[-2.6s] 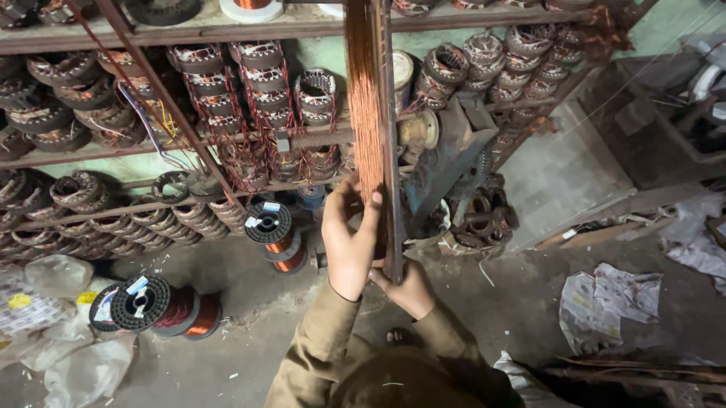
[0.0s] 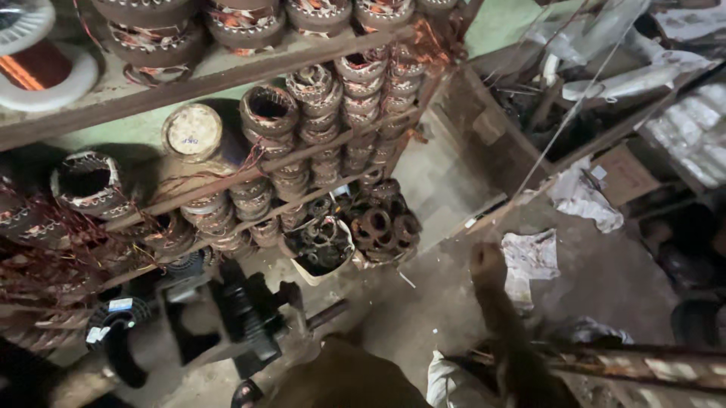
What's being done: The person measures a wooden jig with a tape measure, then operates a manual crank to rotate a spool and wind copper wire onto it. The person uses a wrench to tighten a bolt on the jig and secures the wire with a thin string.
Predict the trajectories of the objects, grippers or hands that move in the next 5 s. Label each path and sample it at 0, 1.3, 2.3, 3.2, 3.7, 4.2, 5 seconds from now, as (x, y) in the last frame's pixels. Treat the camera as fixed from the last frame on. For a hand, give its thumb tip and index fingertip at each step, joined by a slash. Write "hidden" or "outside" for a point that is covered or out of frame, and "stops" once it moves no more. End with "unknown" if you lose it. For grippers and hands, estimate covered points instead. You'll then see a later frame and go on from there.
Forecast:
thin white string: (544, 153) (195, 383) outside outside (94, 374) (86, 395) outside
wooden winding jig with copper coil: hidden (84, 286) outside outside outside outside outside
right hand: (477, 240)/(478, 245) outside (147, 391)/(91, 399) outside outside/(21, 403) outside outside

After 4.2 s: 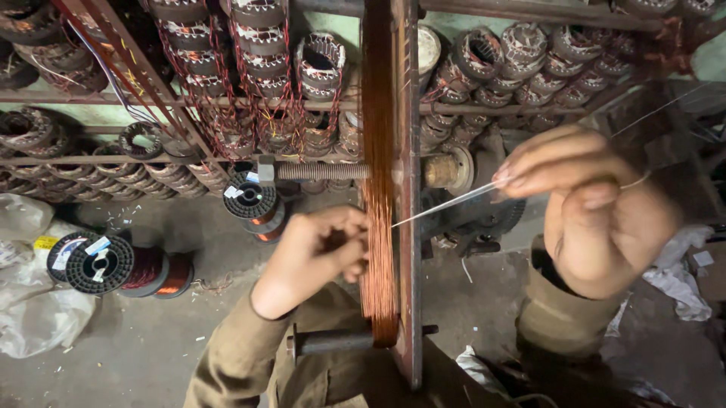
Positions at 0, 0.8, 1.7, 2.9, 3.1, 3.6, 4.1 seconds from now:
thin white string: (454, 202) (426, 234) (452, 200) (425, 210) (426, 211) (433, 224) (432, 230)
left hand: (360, 245)/(370, 235) (380, 227)/(392, 214) (393, 239)/(394, 225) (352, 234)/(367, 193) (356, 218)/(370, 195) (344, 213)/(345, 208) (359, 225)/(359, 203)
right hand: (586, 200)/(541, 191) (437, 244)/(438, 232) (407, 213)/(408, 205) (385, 228)/(394, 221) (385, 221)/(398, 216) (393, 221)/(402, 217) (389, 226)/(399, 221)

